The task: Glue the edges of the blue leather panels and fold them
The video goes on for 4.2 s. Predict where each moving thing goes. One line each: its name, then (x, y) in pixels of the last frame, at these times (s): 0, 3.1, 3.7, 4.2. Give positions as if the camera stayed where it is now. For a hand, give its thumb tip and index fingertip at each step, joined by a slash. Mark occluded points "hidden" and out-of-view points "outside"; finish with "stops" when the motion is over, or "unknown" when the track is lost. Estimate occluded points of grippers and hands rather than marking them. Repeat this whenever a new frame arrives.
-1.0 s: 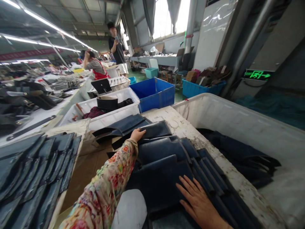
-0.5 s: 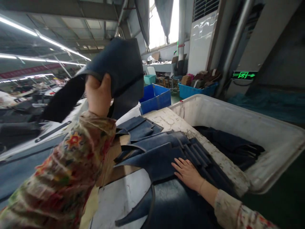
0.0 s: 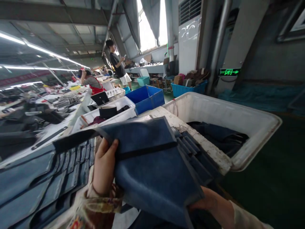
blue leather panel with dark seam: (145, 156) (157, 166) stops
left hand: (118, 138)/(113, 128) (146, 181)/(149, 183) (139, 187)/(138, 182) (140, 186)/(139, 180)
right hand: (178, 199)/(176, 195) (176, 161)/(174, 157) (180, 158)/(179, 159) (180, 158)/(180, 160)

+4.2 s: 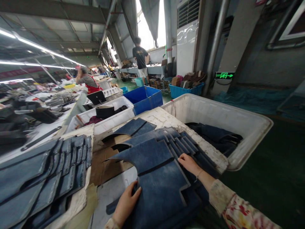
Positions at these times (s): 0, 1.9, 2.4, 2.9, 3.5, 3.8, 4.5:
blue leather panel with dark seam: (155, 169) (156, 193) stops
blue leather panel with dark seam: (135, 128) hidden (133, 124) (145, 152) (146, 153) (147, 152) (144, 151)
right hand: (179, 158)/(179, 161) (167, 168)/(162, 158) (167, 167)/(163, 160) (167, 167)/(163, 159) (167, 167)/(164, 162) (167, 166)/(164, 160) (209, 159)/(208, 154)

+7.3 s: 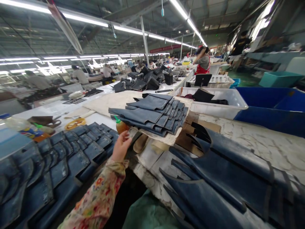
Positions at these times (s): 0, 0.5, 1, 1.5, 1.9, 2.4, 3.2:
amber glue bottle with green nozzle: (122, 127) (121, 125) (198, 180) outside hidden hidden outside
left hand: (132, 139)/(129, 134) (127, 122)/(121, 124) (193, 169)/(191, 165) outside outside (243, 196)/(242, 185) (240, 195)/(241, 185)

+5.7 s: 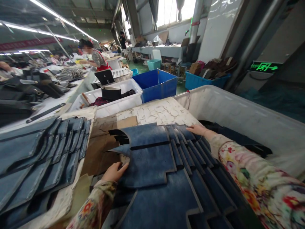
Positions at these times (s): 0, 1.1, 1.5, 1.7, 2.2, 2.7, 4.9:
blue leather panel with dark seam: (160, 198) (156, 190) (157, 186) (158, 185) (159, 174) (160, 163) (175, 177)
blue leather panel with dark seam: (149, 149) (148, 147) (149, 144) (148, 144) (146, 139) (142, 135) (145, 144)
fanned stack of blue leather panels: (198, 169) (189, 155) (190, 154) (191, 155) (188, 151) (179, 140) (193, 159)
left hand: (128, 164)/(123, 166) (139, 153)/(135, 153) (138, 151)/(136, 150) (138, 149)/(136, 149) (137, 146)/(135, 148) (133, 145)/(132, 147) outside
right hand: (185, 129)/(189, 131) (183, 127)/(182, 126) (182, 127)/(182, 126) (182, 128)/(181, 128) (176, 121)/(177, 120) (165, 114)/(167, 113) (246, 200)/(243, 183)

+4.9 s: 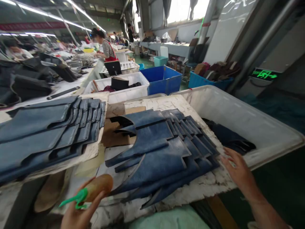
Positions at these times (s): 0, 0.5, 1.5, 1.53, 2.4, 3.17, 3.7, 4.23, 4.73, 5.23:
amber glue bottle with green nozzle: (95, 190) (193, 162) (209, 112) (208, 112) (202, 109) (203, 110) (210, 118) (214, 119) (217, 123) (225, 130)
left hand: (109, 192)/(100, 177) (194, 176)/(189, 162) (163, 140)/(163, 134) stops
right hand: (220, 159)/(221, 151) (201, 165)/(198, 152) (208, 110)/(211, 107) (207, 109)/(210, 107) (199, 106)/(202, 104) (200, 108)/(202, 107) (207, 113)/(208, 113) (212, 115)/(212, 114) (215, 120)/(214, 118) (224, 127)/(222, 125)

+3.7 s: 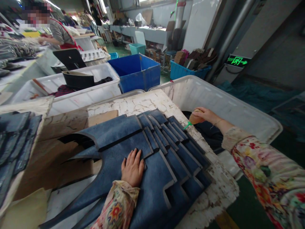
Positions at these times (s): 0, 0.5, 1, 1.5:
amber glue bottle with green nozzle: (196, 118) (200, 119) (204, 124) (214, 133)
right hand: (192, 113)/(193, 111) (198, 115)/(197, 113) (202, 121)/(200, 118) (212, 130)/(209, 126)

